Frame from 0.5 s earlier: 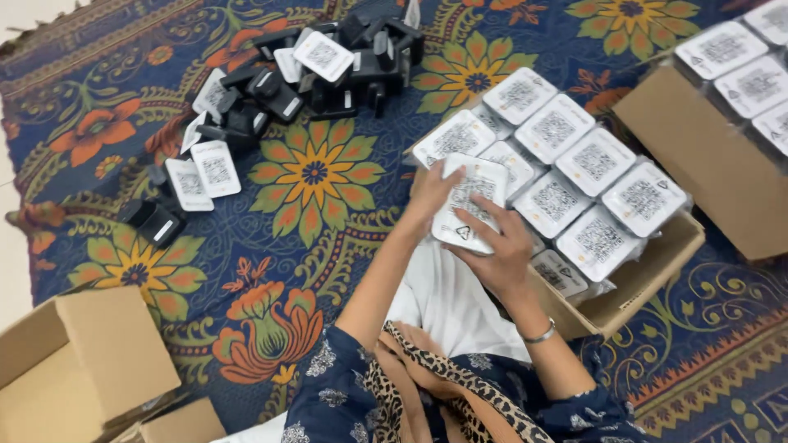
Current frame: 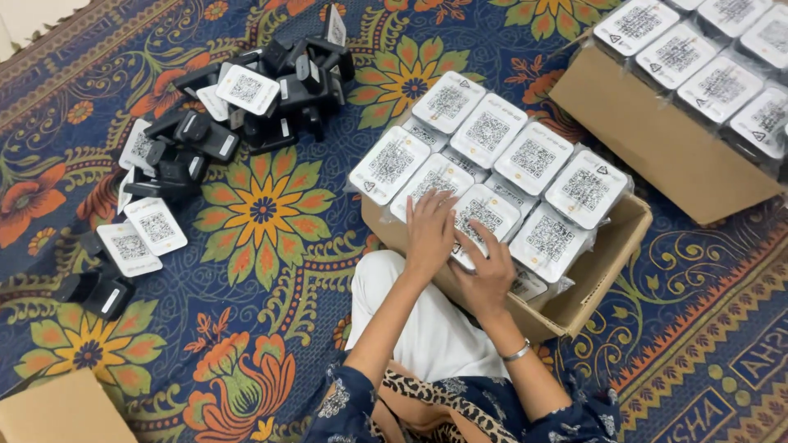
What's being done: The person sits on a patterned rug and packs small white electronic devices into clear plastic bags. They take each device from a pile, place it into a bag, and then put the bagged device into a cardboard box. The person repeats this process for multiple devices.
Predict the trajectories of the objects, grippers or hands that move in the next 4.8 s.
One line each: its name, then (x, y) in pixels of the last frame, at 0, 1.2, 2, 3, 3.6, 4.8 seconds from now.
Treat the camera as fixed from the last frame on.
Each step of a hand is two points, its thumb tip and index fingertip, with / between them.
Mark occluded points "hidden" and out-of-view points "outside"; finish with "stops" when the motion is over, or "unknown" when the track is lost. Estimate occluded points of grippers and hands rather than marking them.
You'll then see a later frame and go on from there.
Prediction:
bagged white QR-code device: (481, 224) (429, 290) stops
clear plastic bag: hidden hidden outside (154, 361) (156, 358) (168, 393)
left hand: (453, 214)/(453, 198) (235, 315)/(226, 296) outside (122, 396)/(118, 379) (110, 402)/(133, 398) (68, 407)/(69, 386)
right hand: (452, 260)/(457, 230) (274, 337)/(270, 322) outside (208, 325)/(206, 331) (213, 307)/(196, 310) (139, 408)/(107, 429)

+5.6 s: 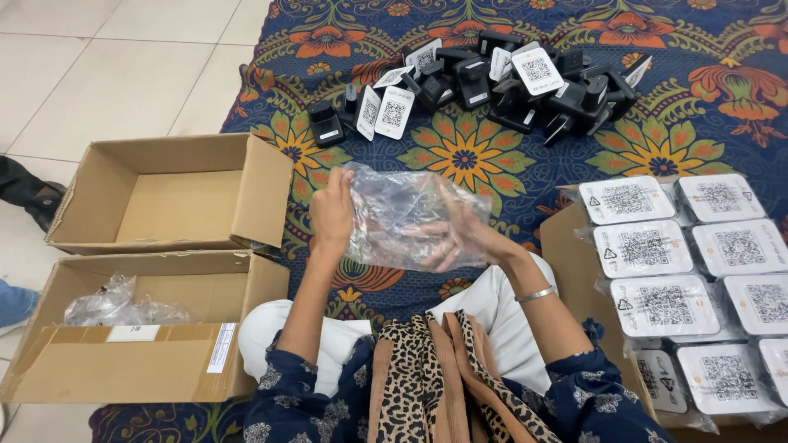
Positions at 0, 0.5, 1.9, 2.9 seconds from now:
clear plastic bag: (412, 220) (404, 190) (477, 184) (357, 211)
black QR-code device: (570, 111) (570, 111) (568, 132) (413, 249)
left hand: (348, 173)/(343, 179) (458, 211)/(431, 182) (446, 174)/(452, 166) (338, 221)/(328, 199)
right hand: (474, 201)/(438, 177) (446, 199)/(435, 197) (575, 131)/(604, 126) (399, 283)/(425, 247)

